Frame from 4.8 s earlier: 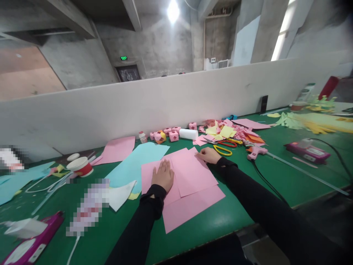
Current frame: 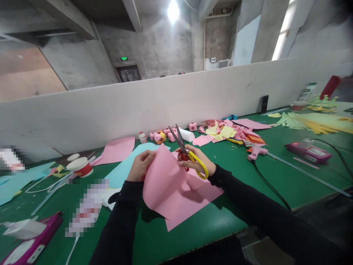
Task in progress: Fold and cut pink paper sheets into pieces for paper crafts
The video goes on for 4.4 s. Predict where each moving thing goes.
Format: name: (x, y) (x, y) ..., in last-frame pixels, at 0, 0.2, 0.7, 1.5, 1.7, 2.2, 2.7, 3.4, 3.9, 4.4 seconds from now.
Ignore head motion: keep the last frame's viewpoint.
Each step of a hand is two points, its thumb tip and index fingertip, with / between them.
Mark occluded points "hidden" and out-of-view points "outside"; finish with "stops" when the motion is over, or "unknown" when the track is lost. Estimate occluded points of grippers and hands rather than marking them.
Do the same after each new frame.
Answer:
pink paper sheet: (165, 180) (167, 181) (169, 159) (163, 157) stops
scissors with yellow and red handles: (186, 153) (189, 150) (198, 147) (191, 156) stops
left hand: (157, 153)/(154, 158) (149, 146)/(152, 154) (164, 154)/(164, 151) (158, 150)/(155, 150) (157, 149)/(155, 149) (156, 150)/(153, 153) stops
right hand: (179, 165)/(178, 153) (181, 159)/(182, 149) (186, 148)/(191, 141) (186, 149)/(188, 158) stops

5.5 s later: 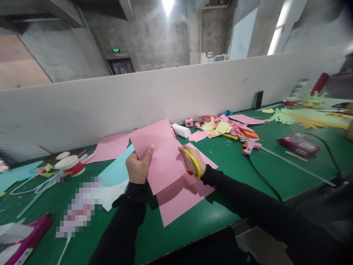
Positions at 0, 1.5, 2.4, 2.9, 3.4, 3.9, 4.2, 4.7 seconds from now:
pink paper sheet: (159, 155) (159, 155) (158, 153) (177, 178) stops
scissors with yellow and red handles: (186, 152) (186, 153) (187, 151) (183, 160) (177, 159) (178, 158) (196, 144) (204, 144)
left hand: (152, 147)/(149, 149) (152, 147)/(149, 149) (150, 147)/(147, 149) (152, 146)/(148, 142) (144, 143)/(158, 146) (154, 145)/(158, 148) (168, 162)/(163, 158) (168, 171)/(161, 156)
right hand: (179, 146)/(184, 157) (179, 146)/(185, 157) (186, 140)/(183, 152) (175, 159)/(177, 160) (173, 163)/(178, 157) (174, 160)/(179, 154) (197, 146)/(198, 142) (205, 143)/(206, 139)

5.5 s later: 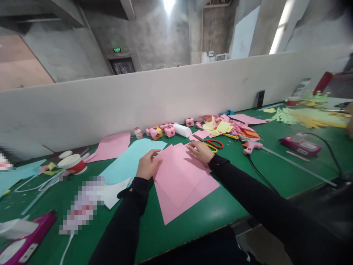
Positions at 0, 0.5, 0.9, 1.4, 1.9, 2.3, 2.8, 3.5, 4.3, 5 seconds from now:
pink paper sheet: (178, 174) (171, 158) (172, 147) (169, 155) (169, 160) (168, 163) (165, 166) (164, 176) (165, 195) (165, 197)
left hand: (161, 159)/(161, 151) (151, 146)/(145, 144) (157, 146)/(163, 146) (169, 153)/(165, 148) (173, 159)/(163, 148) (170, 158)/(164, 151) (162, 151)/(158, 150) (158, 149)/(155, 149) (175, 158)/(177, 149) (175, 159)/(177, 148)
right hand: (187, 147)/(188, 149) (181, 148)/(183, 150) (180, 147)/(178, 150) (172, 159)/(172, 158) (175, 151)/(170, 160) (169, 163)/(167, 160) (168, 169)/(167, 163) (167, 178)/(165, 175) (177, 151)/(173, 151) (179, 148)/(175, 151)

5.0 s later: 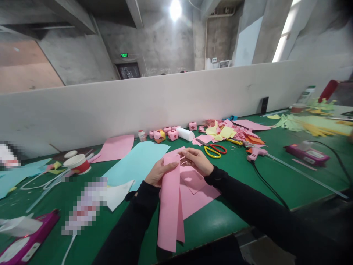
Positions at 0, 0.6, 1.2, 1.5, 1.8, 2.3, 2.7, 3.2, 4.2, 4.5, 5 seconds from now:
pink paper sheet: (171, 200) (171, 201) (170, 202) (171, 202) (171, 202) (170, 204) (170, 204) (170, 204) (171, 199) (172, 196) (161, 140)
left hand: (179, 163)/(181, 152) (181, 163)/(183, 154) (180, 163)/(184, 155) (181, 162)/(183, 155) (181, 162)/(183, 156) (181, 163)/(184, 156) (181, 164)/(184, 157) (181, 164)/(184, 156) (179, 161)/(176, 156) (180, 162)/(174, 154) (162, 116)/(157, 115)
right hand: (183, 152)/(179, 155) (181, 156)/(178, 155) (181, 156)/(179, 157) (181, 156)/(179, 157) (181, 156)/(179, 158) (181, 157)/(179, 158) (181, 157)/(179, 159) (182, 156)/(178, 156) (182, 152)/(183, 160) (178, 159)/(180, 163) (161, 116)/(163, 121)

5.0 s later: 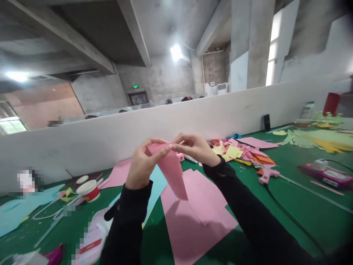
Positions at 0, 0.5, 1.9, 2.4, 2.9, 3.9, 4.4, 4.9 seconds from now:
pink paper sheet: (171, 168) (171, 182) (173, 176) (173, 177) stops

